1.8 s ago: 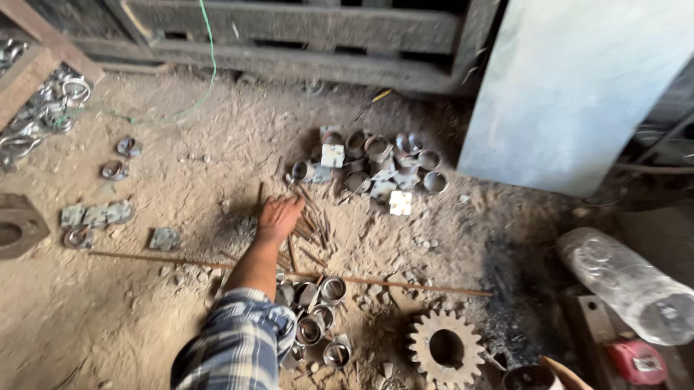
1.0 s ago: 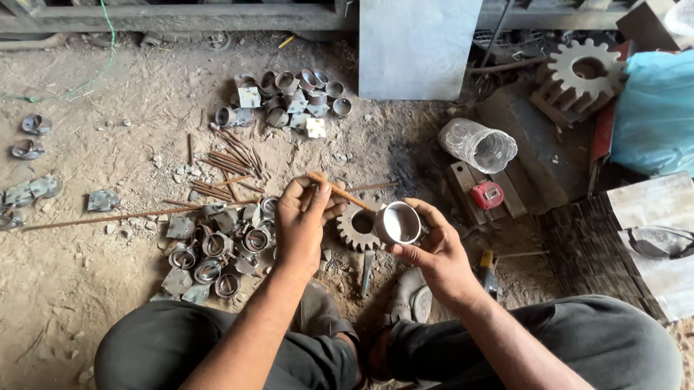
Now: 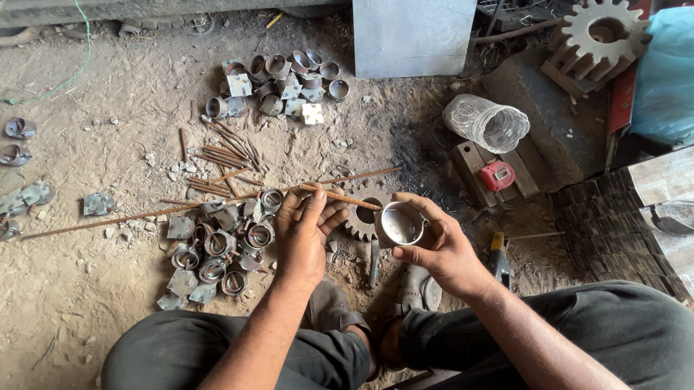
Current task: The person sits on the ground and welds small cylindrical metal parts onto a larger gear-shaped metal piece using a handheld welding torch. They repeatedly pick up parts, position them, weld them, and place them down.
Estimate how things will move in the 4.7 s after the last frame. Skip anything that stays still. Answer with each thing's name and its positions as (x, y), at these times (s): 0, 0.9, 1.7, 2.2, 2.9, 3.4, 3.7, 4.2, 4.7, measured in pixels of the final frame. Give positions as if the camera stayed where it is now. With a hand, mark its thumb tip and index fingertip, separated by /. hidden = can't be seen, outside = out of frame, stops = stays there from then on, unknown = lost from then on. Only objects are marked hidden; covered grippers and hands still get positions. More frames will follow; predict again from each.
short metal cylinder on a square plate: (400, 224) (408, 227) (408, 231) (409, 233) (385, 209) (382, 184) (389, 185) (384, 187) (380, 201)
short rusty metal rod: (340, 197) (352, 203) (351, 207) (367, 227) (361, 211) (362, 192) (369, 193) (365, 195) (357, 208)
left hand: (318, 194)/(320, 188) (329, 200)/(331, 191) (337, 205)/(338, 195) (351, 221)/(352, 216) (341, 221)/(355, 225) (341, 204)/(348, 203) (344, 203)/(349, 200) (341, 208)/(345, 202) (337, 219)/(339, 209)
right hand: (394, 252)/(394, 196) (407, 254)/(402, 201) (406, 263)/(397, 208) (419, 265)/(401, 209) (451, 225)/(457, 156) (497, 144)/(480, 134) (483, 141)/(476, 141) (473, 142)/(469, 140) (527, 154)/(512, 146)

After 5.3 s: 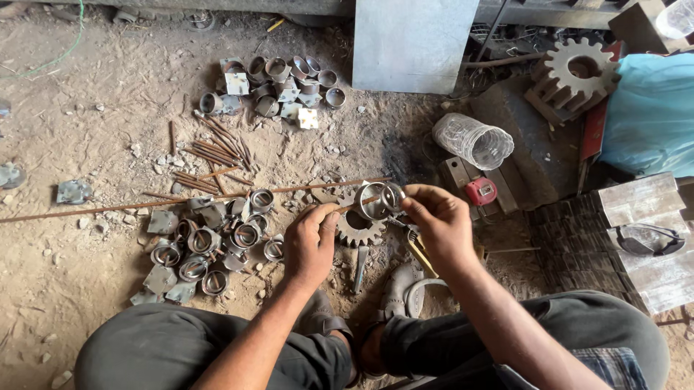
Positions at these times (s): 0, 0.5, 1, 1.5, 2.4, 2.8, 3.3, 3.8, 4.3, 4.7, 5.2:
short metal cylinder on a square plate: (375, 202) (386, 203) (395, 215) (392, 216) (386, 219) (381, 219) (376, 218) (377, 218) (378, 212) (379, 216) (376, 223)
short rusty metal rod: (356, 205) (361, 211) (373, 219) (374, 221) (365, 228) (366, 224) (365, 220) (362, 220) (360, 215) (361, 219) (355, 228)
shiny metal ring: (391, 198) (385, 205) (393, 216) (389, 217) (385, 220) (380, 220) (375, 219) (376, 217) (376, 211) (376, 216) (374, 224)
left hand: (334, 213)/(335, 206) (344, 216)/(354, 213) (356, 227)/(357, 219) (356, 228)/(355, 220) (354, 226)/(356, 231) (351, 230)/(354, 225) (350, 227)/(349, 234) (351, 229)/(348, 224) (342, 221)/(339, 204) (342, 223)/(342, 212) (339, 232)/(334, 229)
right hand: (405, 203)/(402, 192) (389, 233)/(407, 168) (378, 247)/(386, 187) (379, 250)/(383, 191) (374, 256)/(381, 190) (376, 254)/(383, 194) (372, 250)/(376, 194) (374, 249)/(380, 195) (377, 239)/(383, 190) (375, 243)/(379, 192) (372, 252)/(373, 200)

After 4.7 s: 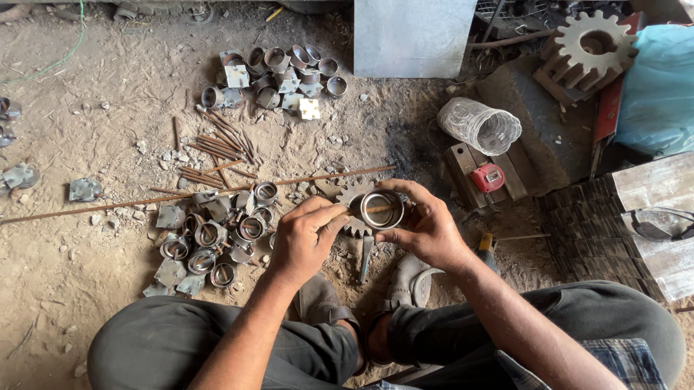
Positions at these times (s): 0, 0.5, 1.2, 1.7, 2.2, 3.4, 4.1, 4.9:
short metal cylinder on a square plate: (382, 209) (378, 217) (392, 194) (361, 204) (368, 191) (373, 214) (364, 213) (358, 193)
short rusty metal rod: (363, 212) (358, 221) hidden hidden (353, 191) hidden hidden (344, 193)
shiny metal ring: (378, 209) (375, 218) (390, 191) (360, 204) (366, 191) (370, 215) (362, 214) (358, 194)
left hand: (344, 217)/(343, 205) (342, 225)/(337, 223) (323, 214)/(332, 200) (325, 211)/(333, 195) (333, 194)/(332, 183) (319, 195)/(318, 172) (321, 199)/(321, 179) (343, 195)/(329, 174)
right hand: (378, 236)/(381, 185) (374, 246)/(375, 193) (380, 205)/(386, 179) (356, 224)/(364, 186) (365, 217)/(374, 165) (366, 229)/(371, 197) (362, 228)/(364, 199) (354, 217)/(362, 172)

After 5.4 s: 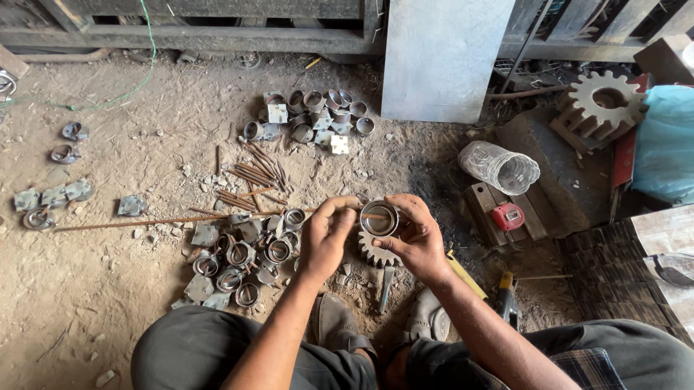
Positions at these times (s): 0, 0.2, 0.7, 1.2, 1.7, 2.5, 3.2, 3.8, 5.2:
short metal cylinder on a square plate: (380, 218) (378, 217) (377, 215) (377, 215) (373, 217) (350, 234) (349, 241) (340, 241) (357, 255)
short rusty metal rod: (365, 216) (366, 214) (382, 215) (383, 215) (376, 216) (350, 234) (348, 237) (347, 239) (358, 255)
shiny metal ring: (378, 220) (377, 220) (377, 218) (377, 217) (373, 219) (351, 234) (346, 238) (342, 241) (356, 255)
yellow and black welding electrode holder: (506, 300) (506, 300) (506, 300) (506, 300) (506, 300) (506, 300) (499, 288) (479, 296) (456, 260)
left hand: (355, 212)/(357, 200) (342, 210)/(352, 195) (353, 217)/(355, 210) (353, 217)/(355, 211) (371, 238)/(359, 204) (360, 246)/(354, 213) (350, 255)/(347, 219) (347, 257)/(344, 226) (433, 308)/(442, 309)
right hand: (375, 243)/(385, 200) (376, 241)/(387, 198) (378, 238)/(410, 176) (377, 237)/(406, 178) (377, 236)/(400, 181) (407, 196)/(418, 175) (487, 254)/(493, 260) (466, 293)/(491, 310) (466, 248)/(441, 254)

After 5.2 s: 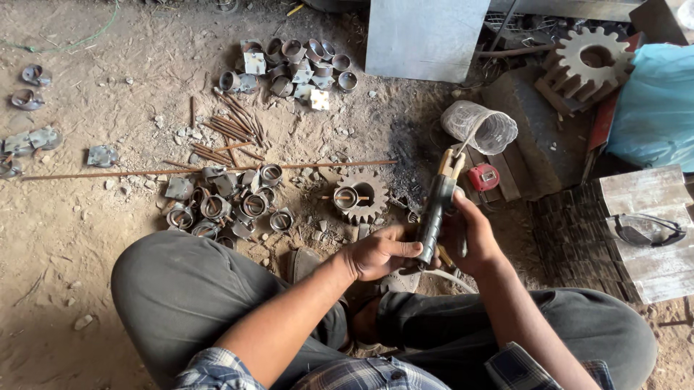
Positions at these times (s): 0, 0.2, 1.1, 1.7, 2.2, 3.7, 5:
short metal cylinder on a square plate: (346, 198) (346, 198) (347, 188) (346, 186) (346, 186) (342, 188) (347, 184)
yellow and black welding electrode holder: (441, 200) (441, 199) (404, 214) stops
left hand: (417, 247)/(425, 249) (423, 243)/(428, 249) (344, 211)/(337, 188) (339, 205)/(338, 192) (337, 206)/(339, 194) (338, 208)/(339, 195) (341, 202)/(340, 185)
right hand: (453, 193)/(428, 199) (470, 189)/(426, 192) (390, 213)/(398, 218) (390, 216)/(393, 221) (390, 215)/(396, 221) (391, 217)/(395, 219) (391, 214)/(394, 215)

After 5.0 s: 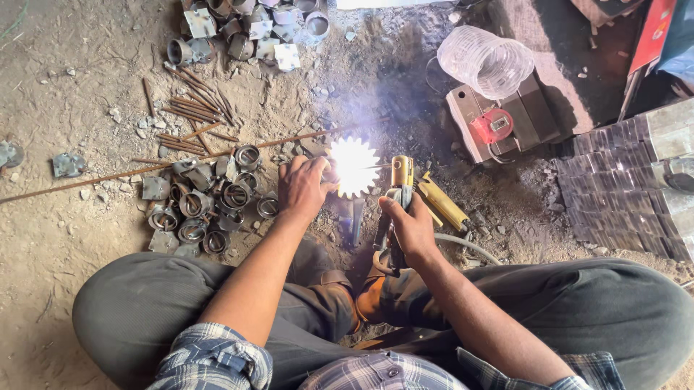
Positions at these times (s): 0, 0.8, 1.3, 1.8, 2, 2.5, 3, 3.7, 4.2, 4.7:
short metal cylinder on a square plate: (329, 171) (330, 170) (332, 172) (335, 159) (358, 125) (384, 125) (382, 124) (379, 120) (328, 163) (331, 168)
short rusty metal rod: hidden (337, 169) (338, 172) (341, 159) (368, 127) (399, 133) (399, 133) (394, 126) (328, 163) (330, 170)
shiny metal ring: hidden hidden (332, 173) (335, 159) (355, 128) (378, 131) (378, 130) (374, 126) (328, 163) (330, 170)
yellow and black welding electrode holder: (399, 197) (417, 186) (415, 188) (429, 179) (459, 174) (459, 174) (459, 173) (459, 172) (452, 167) (450, 168)
left hand: (331, 186)/(327, 167) (330, 187)/(326, 167) (336, 193)/(328, 156) (342, 176)/(330, 139) (362, 153)/(347, 105) (400, 166)/(366, 93) (396, 164)/(362, 94) (390, 162)/(354, 95) (344, 171)/(318, 155) (321, 161)/(317, 167)
right hand: (385, 199)/(391, 197) (401, 188)/(407, 186) (400, 190)/(403, 186) (415, 180)/(418, 177) (444, 169)/(445, 169) (447, 168)/(445, 168) (445, 168)/(444, 167) (441, 167)/(442, 167) (435, 164)/(437, 162) (431, 164)/(435, 162)

